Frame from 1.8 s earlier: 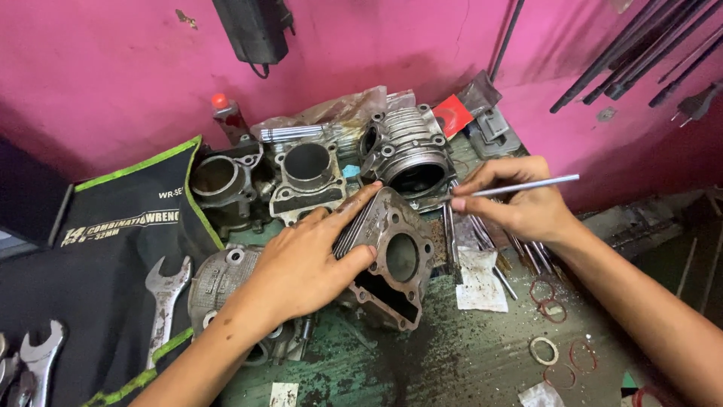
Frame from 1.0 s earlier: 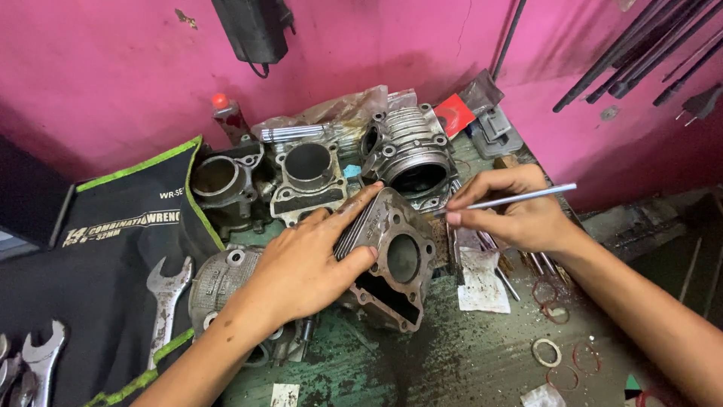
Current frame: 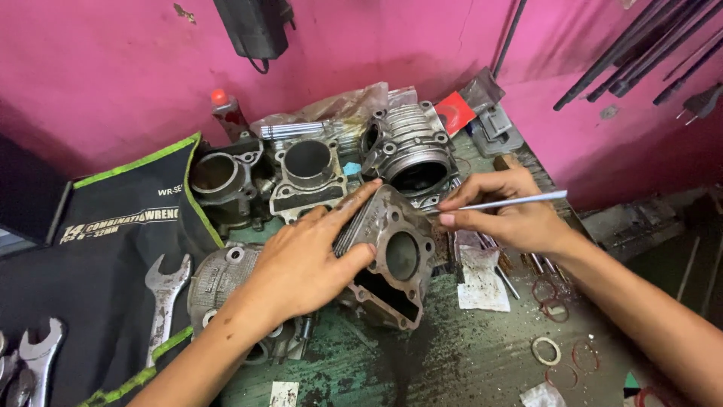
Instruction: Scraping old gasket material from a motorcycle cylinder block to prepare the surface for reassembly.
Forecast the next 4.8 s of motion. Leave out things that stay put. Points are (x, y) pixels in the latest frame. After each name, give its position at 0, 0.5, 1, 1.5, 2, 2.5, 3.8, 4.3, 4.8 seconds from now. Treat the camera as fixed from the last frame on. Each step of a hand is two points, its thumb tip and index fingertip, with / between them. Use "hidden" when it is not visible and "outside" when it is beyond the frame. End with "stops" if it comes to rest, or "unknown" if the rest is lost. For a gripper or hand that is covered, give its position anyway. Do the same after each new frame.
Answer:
right hand: (443, 221)/(451, 216) (442, 211)/(444, 200) (447, 224)/(453, 218) (445, 225)/(450, 218) (445, 206)/(447, 194) (448, 224)/(453, 215) (446, 207)/(446, 196) (448, 225)/(448, 221) (440, 224)/(438, 213)

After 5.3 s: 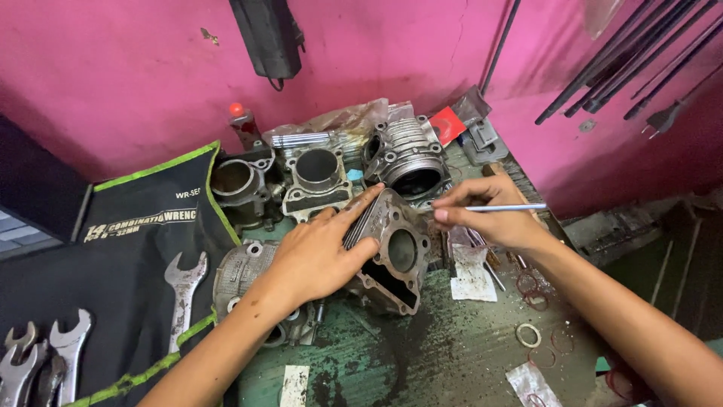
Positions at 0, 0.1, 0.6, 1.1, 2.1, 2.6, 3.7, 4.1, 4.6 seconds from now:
thin silver-handled brush: (478, 208) (469, 206) (474, 204) (481, 210) (477, 191) (470, 194) (468, 185) (473, 186) (465, 188)
right hand: (436, 218)/(435, 208) (430, 212)/(429, 201) (436, 211)/(434, 203) (439, 221)/(438, 213) (441, 194)/(441, 185) (429, 191)/(431, 181) (427, 192)/(430, 179) (433, 190)/(437, 175) (423, 190)/(427, 177)

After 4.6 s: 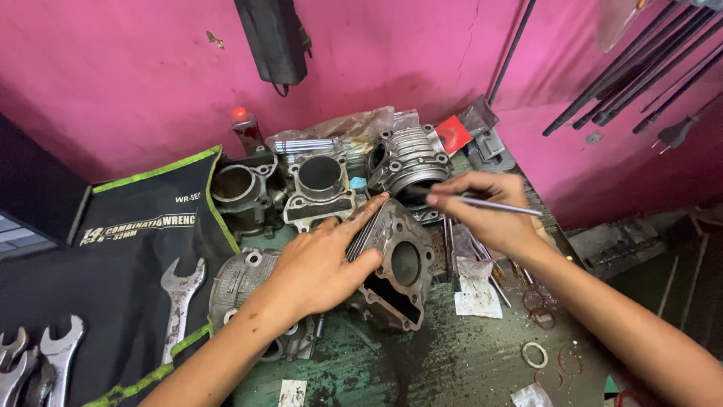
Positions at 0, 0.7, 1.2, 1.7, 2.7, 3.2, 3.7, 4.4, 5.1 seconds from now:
thin silver-handled brush: (473, 201) (478, 204) (481, 200) (480, 201) (489, 212) (484, 215) (477, 211) (476, 207) (479, 196)
right hand: (429, 201)/(433, 188) (435, 206)/(437, 195) (438, 197)/(442, 188) (434, 206)/(437, 195) (440, 218)/(435, 207) (446, 206)/(432, 214) (450, 203)/(432, 210) (441, 211)/(448, 207) (441, 195)/(451, 193)

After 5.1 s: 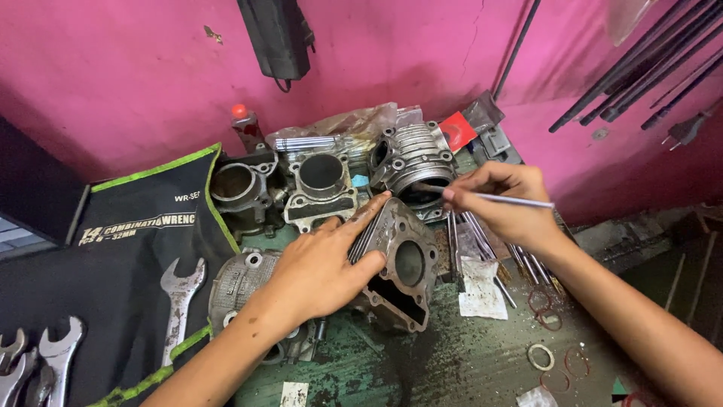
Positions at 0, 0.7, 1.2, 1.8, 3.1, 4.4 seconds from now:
thin silver-handled brush: (483, 196) (479, 206) (482, 203) (479, 207) (491, 197) (496, 219)
right hand: (445, 195)/(454, 192) (440, 212)/(449, 204) (443, 206)/(452, 201) (439, 210)/(447, 205) (451, 204)/(458, 198) (450, 231)/(466, 233)

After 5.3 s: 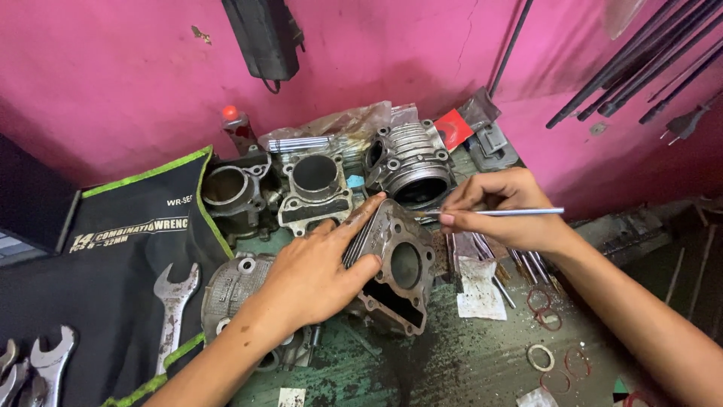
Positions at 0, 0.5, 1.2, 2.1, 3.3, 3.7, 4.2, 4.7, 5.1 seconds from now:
thin silver-handled brush: (489, 213) (491, 216) (471, 229) (476, 213) (479, 205) (485, 220) (485, 204) (481, 227) (486, 228)
left hand: (377, 257)/(373, 197) (376, 257)/(373, 196) (376, 258)/(372, 197) (379, 256)/(372, 196) (377, 259)/(378, 198) (376, 259)/(376, 197) (391, 268)/(387, 188) stops
right hand: (443, 219)/(458, 224) (442, 226)/(456, 229) (426, 237)/(432, 236) (437, 212)/(442, 211) (441, 205)/(449, 201) (439, 223)/(447, 215) (442, 200)/(454, 202) (438, 228)/(447, 229) (444, 235)/(447, 232)

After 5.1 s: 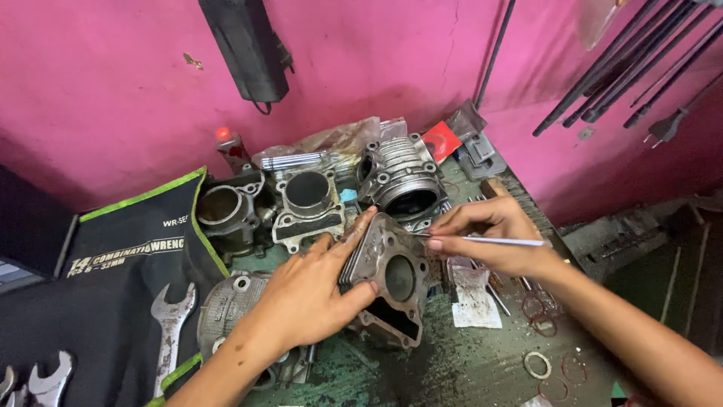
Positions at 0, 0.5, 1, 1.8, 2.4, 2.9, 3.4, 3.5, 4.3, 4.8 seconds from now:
thin silver-handled brush: (474, 239) (497, 247) (503, 262) (510, 254) (522, 264) (523, 248) (523, 263) (536, 242) (520, 239) (498, 228)
left hand: (377, 282)/(378, 203) (377, 283)/(383, 207) (362, 280)/(371, 220) (363, 293)/(367, 222) (342, 263)/(377, 238) (350, 258)/(373, 226) (350, 258)/(373, 228) (354, 259)/(371, 226) (345, 255)/(362, 235) (350, 260)/(364, 238)
right hand: (434, 247)/(437, 244) (449, 252)/(455, 243) (453, 276)/(460, 266) (459, 270)/(466, 265) (453, 277)/(473, 273) (468, 257)/(479, 254) (459, 280)/(467, 280) (474, 246)/(485, 246) (468, 263)/(472, 253) (453, 249)/(455, 242)

